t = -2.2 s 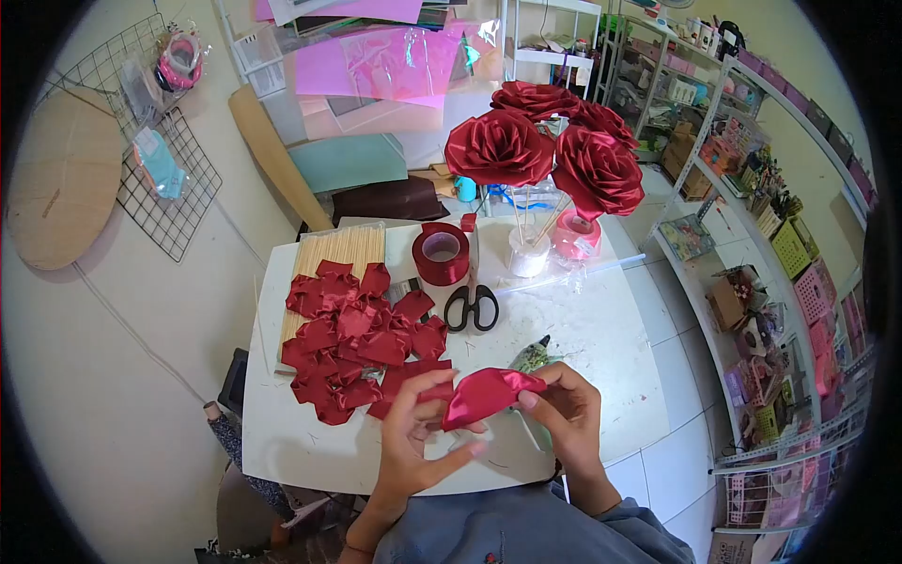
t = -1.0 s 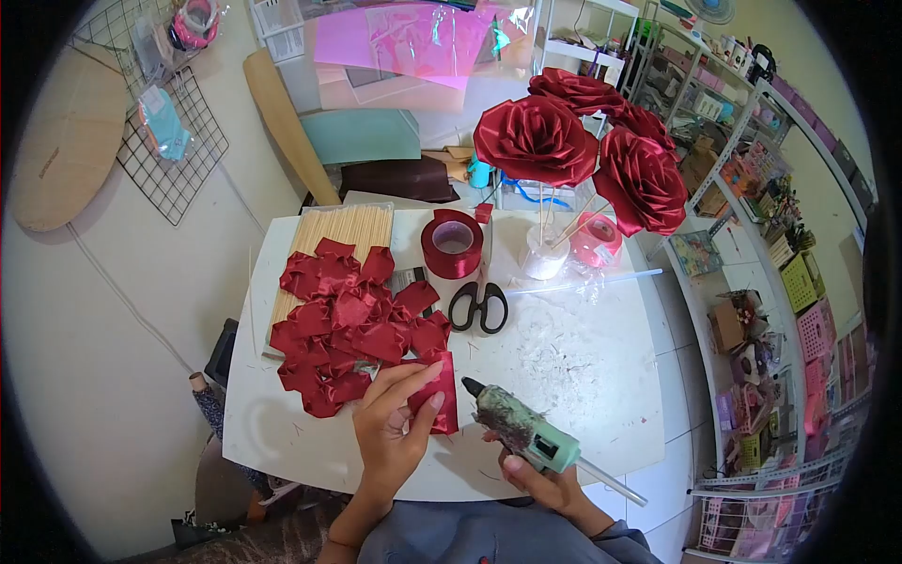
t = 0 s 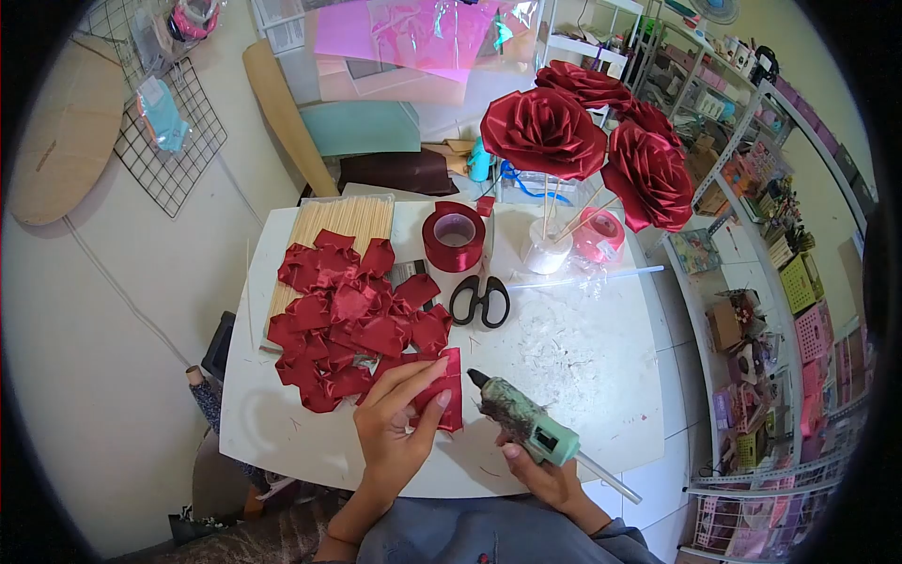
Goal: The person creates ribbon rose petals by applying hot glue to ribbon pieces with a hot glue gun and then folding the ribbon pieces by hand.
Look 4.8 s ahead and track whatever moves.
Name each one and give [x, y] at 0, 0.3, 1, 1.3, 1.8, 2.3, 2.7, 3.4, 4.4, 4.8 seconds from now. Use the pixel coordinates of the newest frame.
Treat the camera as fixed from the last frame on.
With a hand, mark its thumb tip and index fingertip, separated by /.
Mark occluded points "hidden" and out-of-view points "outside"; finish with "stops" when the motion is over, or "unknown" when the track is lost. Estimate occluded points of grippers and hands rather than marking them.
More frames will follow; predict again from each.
mint green hot glue gun: [527, 420] [517, 439] [534, 407] [539, 386] [547, 374] stops
red satin ribbon piece: [441, 391] [423, 377] [423, 383] [434, 393] [492, 436] [484, 441] [485, 447] [480, 448] [467, 447] [475, 428]
left hand: [443, 393]/[440, 361] [429, 386]/[417, 350] [425, 387]/[410, 348] [437, 400]/[410, 339] [494, 440]/[495, 395] [472, 417]/[479, 402] [479, 425]/[483, 405] [481, 427]/[446, 387] [465, 431]/[434, 389] [446, 424]/[405, 382]
right hand: [495, 451]/[500, 438] [494, 466]/[499, 448] [510, 439]/[528, 422] [535, 421]/[565, 387] [520, 411]/[517, 389] [508, 418]/[506, 410] [500, 419]/[506, 402] [499, 422]/[511, 397] [482, 431]/[482, 421] [472, 442]/[502, 372]

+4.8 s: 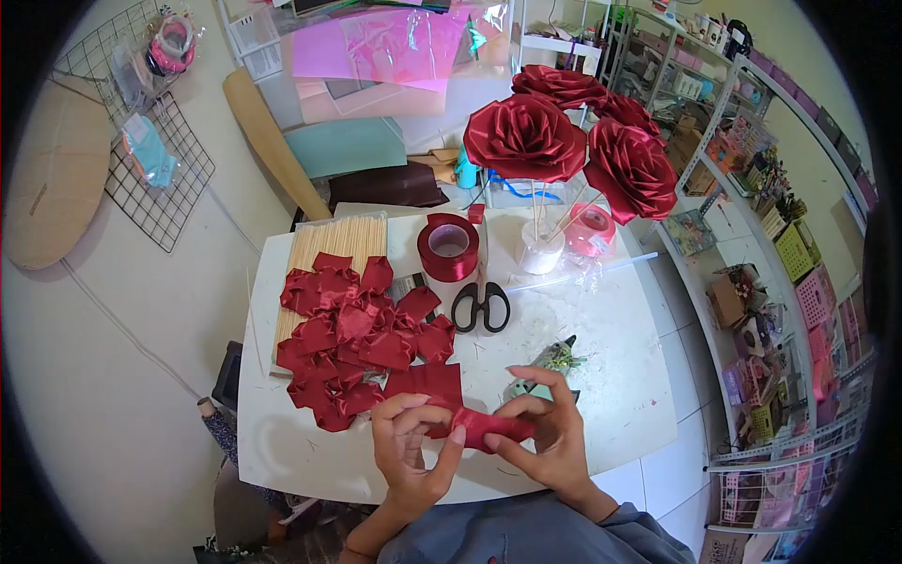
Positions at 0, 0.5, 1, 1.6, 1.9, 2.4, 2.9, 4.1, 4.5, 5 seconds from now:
red satin ribbon piece: [488, 430] [498, 421] [503, 442] [496, 452] [494, 456] [486, 456] [493, 450] [498, 460] [340, 410] [321, 346]
left hand: [459, 430]/[416, 393] [490, 451]/[460, 401] [498, 455]/[489, 409] [487, 448]/[490, 427] [486, 455]/[490, 428] [474, 444]/[479, 444] [479, 435]/[475, 439] [500, 447]/[490, 441] [366, 399]/[354, 415] [345, 333]/[343, 337]
right hand: [486, 444]/[508, 373] [512, 429]/[514, 380] [518, 425]/[514, 406] [521, 434]/[498, 423] [518, 447]/[499, 431] [524, 457]/[524, 420] [497, 439]/[522, 383] [512, 453]/[533, 385] [611, 404]/[632, 366] [688, 369]/[695, 359]

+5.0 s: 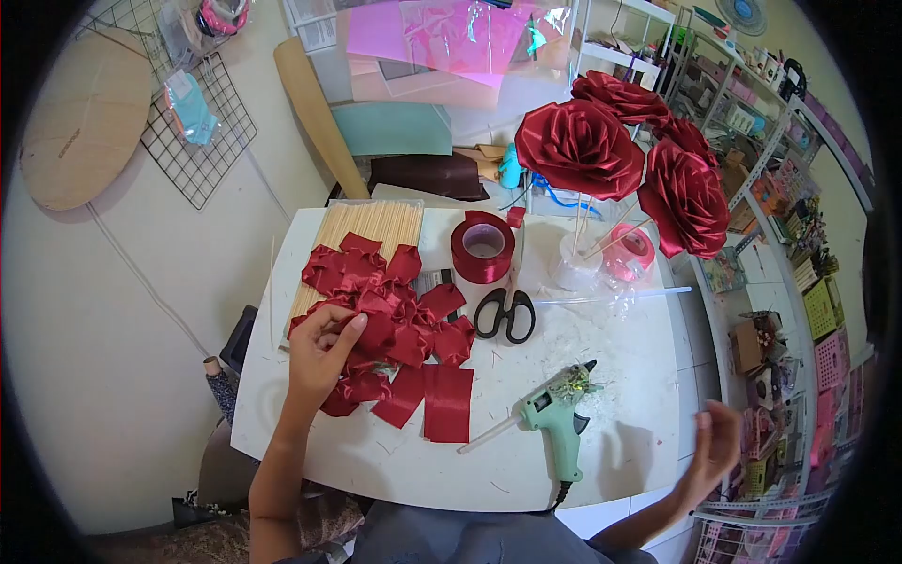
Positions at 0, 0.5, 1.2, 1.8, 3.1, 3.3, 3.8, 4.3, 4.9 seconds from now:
mint green hot glue gun: [555, 410] [555, 410] [610, 431] [607, 452] [596, 448] [573, 463] [547, 469] [572, 410] [585, 412]
red satin ribbon piece: [335, 330] [348, 320] [378, 320] stops
red satin ribbon piece: [447, 403] [447, 403] [449, 404] [489, 412] [500, 413] [482, 395] [478, 398] [480, 413] [541, 459]
left hand: [363, 320]/[359, 323] [357, 315]/[350, 301] [451, 399]/[423, 399] [462, 404]/[455, 402] [481, 427]/[486, 392] [462, 415]/[456, 375] [462, 417]/[453, 377] [457, 417]/[439, 371] [516, 459]/[525, 409]
right hand: [701, 416]/[710, 407] [543, 459]/[594, 418] [577, 472]/[579, 439] [551, 479]/[548, 451] [550, 469]/[550, 445] [526, 488]/[532, 464] [504, 493]/[523, 481] [560, 445]/[589, 410] [549, 440]/[561, 416]

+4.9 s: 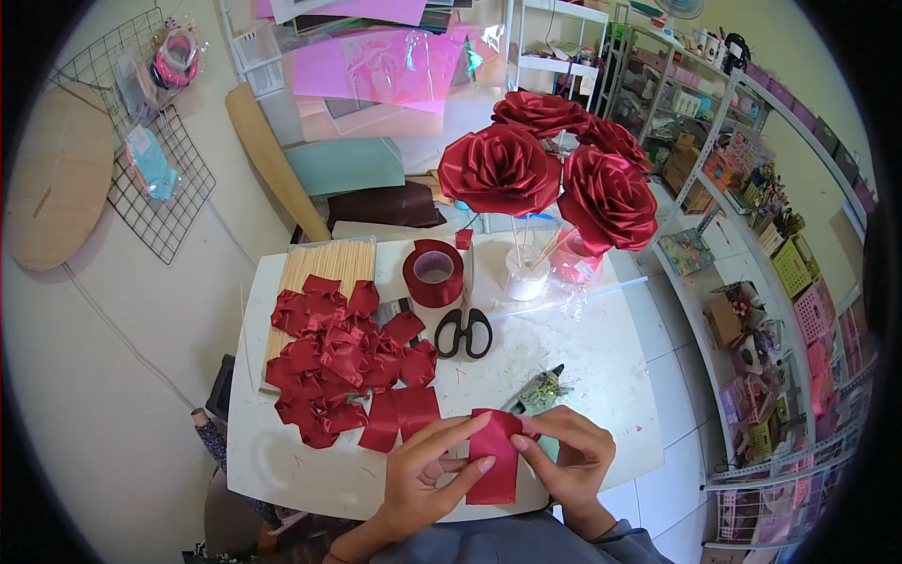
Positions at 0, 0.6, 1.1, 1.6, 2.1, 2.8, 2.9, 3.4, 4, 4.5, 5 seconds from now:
red satin ribbon piece: [493, 457] [485, 478] [476, 474] [476, 485] [468, 474] [471, 478] [458, 468] [463, 459] [461, 447] [449, 435] [467, 441]
left hand: [485, 464]/[484, 416] [477, 476]/[481, 435] [468, 459]/[473, 435] [472, 464]/[482, 441] [463, 457]/[469, 431] [470, 462]/[478, 432] [452, 448]/[445, 412] [454, 465]/[444, 409] [460, 481]/[444, 412] [459, 473]/[427, 395] [470, 481]/[437, 404]
right hand: [515, 442]/[520, 418] [516, 466]/[501, 454] [508, 462]/[511, 439] [494, 452]/[518, 390] [489, 456]/[511, 391] [496, 453]/[508, 396] [504, 468]/[510, 422] [486, 495]/[482, 479] [476, 477]/[481, 463] [498, 463]/[508, 443] [473, 465]/[478, 467]

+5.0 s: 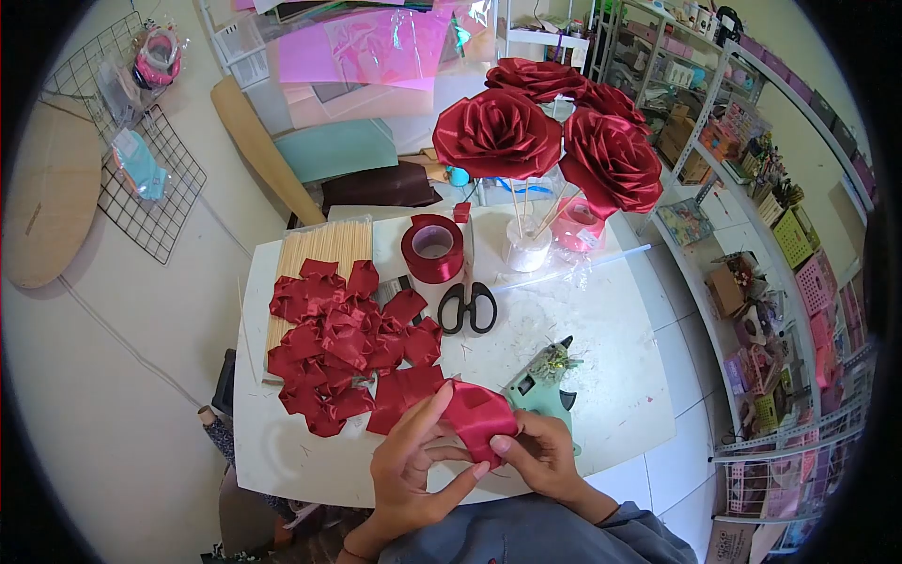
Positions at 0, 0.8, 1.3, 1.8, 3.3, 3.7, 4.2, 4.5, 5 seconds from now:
mint green hot glue gun: [538, 382] [538, 382] [538, 382] [540, 385] [531, 421] [535, 438] [533, 425] [549, 385] [525, 381]
red satin ribbon piece: [478, 420] [469, 409] [504, 439] [470, 413] [455, 409] [441, 402] [444, 405] [441, 410] [484, 433]
left hand: [483, 462]/[445, 383] [463, 438]/[425, 377] [502, 456]/[470, 376] [467, 424]/[465, 383] [458, 414]/[455, 380] [436, 410]/[418, 372] [437, 412]/[419, 375] [433, 413]/[405, 369] [480, 436]/[475, 388]
right hand: [485, 445]/[491, 446] [496, 441]/[495, 440] [520, 420]/[520, 412] [528, 439]/[573, 389] [509, 455]/[522, 436] [518, 470]/[534, 452] [515, 463]/[530, 446] [546, 417]/[567, 385] [525, 471]/[510, 471]

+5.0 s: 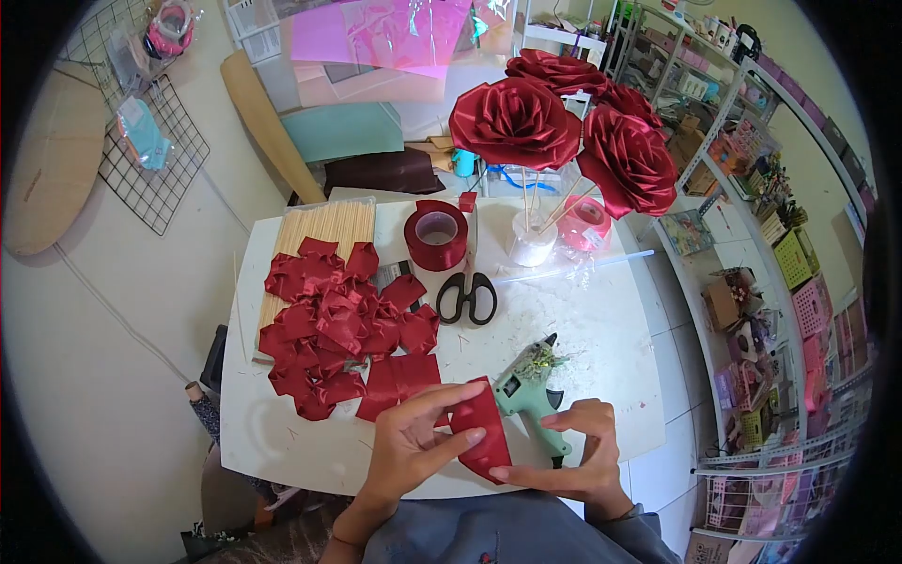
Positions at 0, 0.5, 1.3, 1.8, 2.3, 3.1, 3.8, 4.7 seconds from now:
left hand: [474, 430]/[473, 380] [486, 460]/[488, 395] [488, 464]/[480, 393] [489, 463]/[480, 394] [484, 462]/[479, 393] [472, 432]/[455, 376] [476, 433]/[467, 377] [467, 431]/[433, 375]
right hand: [517, 469]/[505, 468] [498, 468]/[508, 453] [500, 451]/[530, 407] [500, 453]/[531, 411] [497, 459]/[513, 387] [492, 450]/[509, 383] [514, 421]/[530, 372] [483, 445]/[494, 425]

